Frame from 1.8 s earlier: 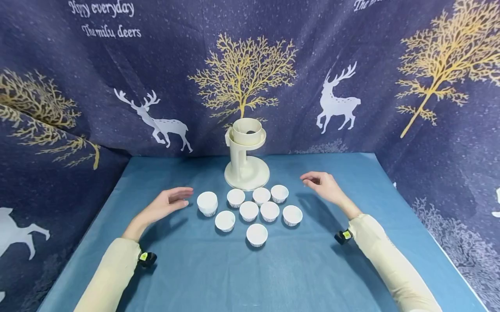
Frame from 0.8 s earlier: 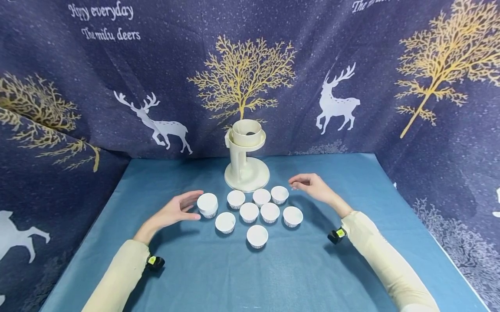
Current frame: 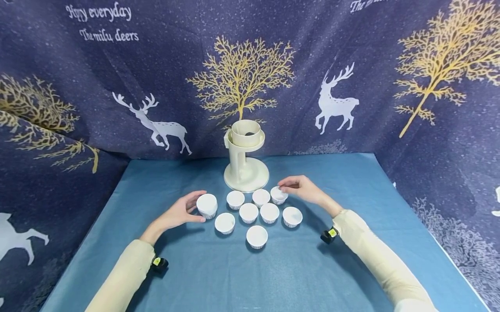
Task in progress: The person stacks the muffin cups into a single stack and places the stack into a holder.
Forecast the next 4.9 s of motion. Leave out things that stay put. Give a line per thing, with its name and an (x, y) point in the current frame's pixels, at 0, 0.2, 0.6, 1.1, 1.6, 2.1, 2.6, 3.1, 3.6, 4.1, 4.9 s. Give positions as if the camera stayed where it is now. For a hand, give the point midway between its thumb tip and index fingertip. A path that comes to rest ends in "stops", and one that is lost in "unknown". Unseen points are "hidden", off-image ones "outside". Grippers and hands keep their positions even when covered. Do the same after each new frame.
right hand: (280, 187) (277, 189) (272, 190) (266, 191) (258, 190) (249, 189) (244, 189) (239, 192) (234, 197) (233, 201) (230, 196)

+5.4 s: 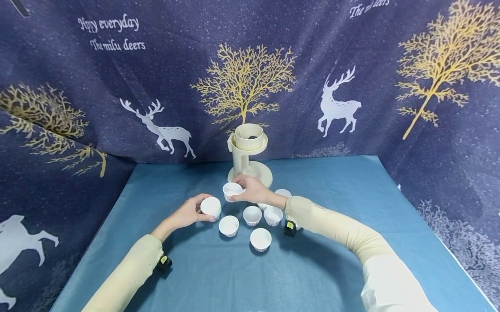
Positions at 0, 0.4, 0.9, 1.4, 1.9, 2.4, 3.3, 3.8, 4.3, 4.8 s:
white muffin cup: (233, 192) (232, 192) (226, 192) (220, 193) (216, 197) (213, 202) (209, 204) stops
right hand: (229, 192) (229, 191) (223, 192) (217, 194) (213, 199) (210, 202) (206, 205) (207, 202) (206, 204) (208, 207)

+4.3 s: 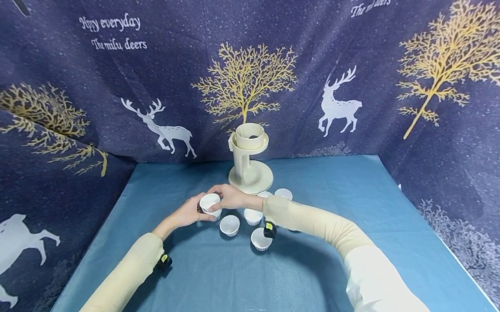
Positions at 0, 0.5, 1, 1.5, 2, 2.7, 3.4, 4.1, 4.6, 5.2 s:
right hand: (207, 204) (209, 206) (209, 210) (209, 209) (210, 204) (219, 194) (221, 204) (224, 214) (225, 223) (226, 226)

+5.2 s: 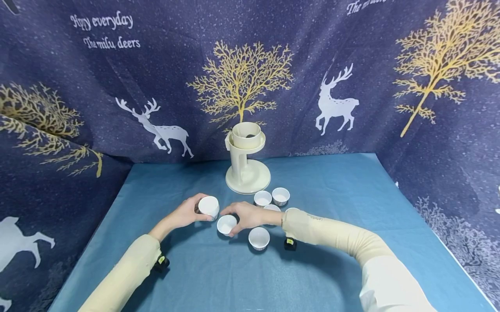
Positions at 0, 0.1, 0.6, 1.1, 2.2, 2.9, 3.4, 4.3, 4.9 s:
white muffin cup: (227, 225) (227, 226) (227, 225) (226, 223) (225, 221) (224, 217) (225, 216) stops
right hand: (223, 226) (223, 226) (224, 226) (222, 225) (221, 222) (221, 218) (222, 217) stops

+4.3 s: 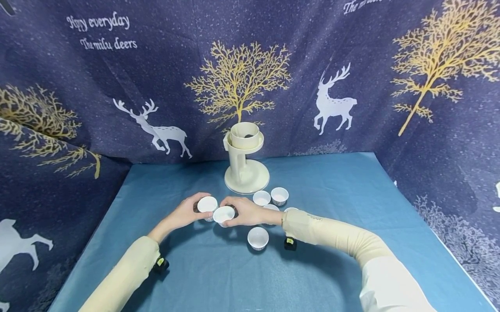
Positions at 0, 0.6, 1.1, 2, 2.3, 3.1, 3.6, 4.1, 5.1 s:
white muffin cup: (223, 216) (224, 213) (223, 207) (215, 199) (211, 201) (206, 201) (204, 202) (205, 203) (207, 205)
right hand: (220, 217) (221, 214) (219, 209) (211, 200) (208, 201) (202, 200) (201, 202) (201, 205) (204, 205)

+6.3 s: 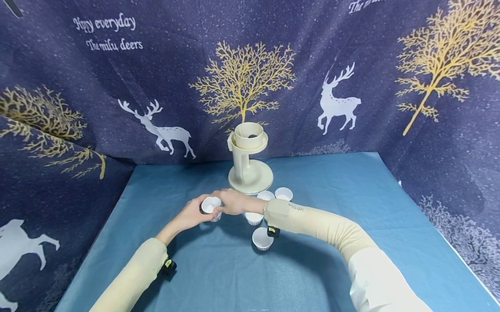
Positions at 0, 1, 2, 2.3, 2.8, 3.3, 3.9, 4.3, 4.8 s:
right hand: (209, 206) (218, 202) (231, 203) (235, 204) (239, 208) (248, 210) (251, 215) stops

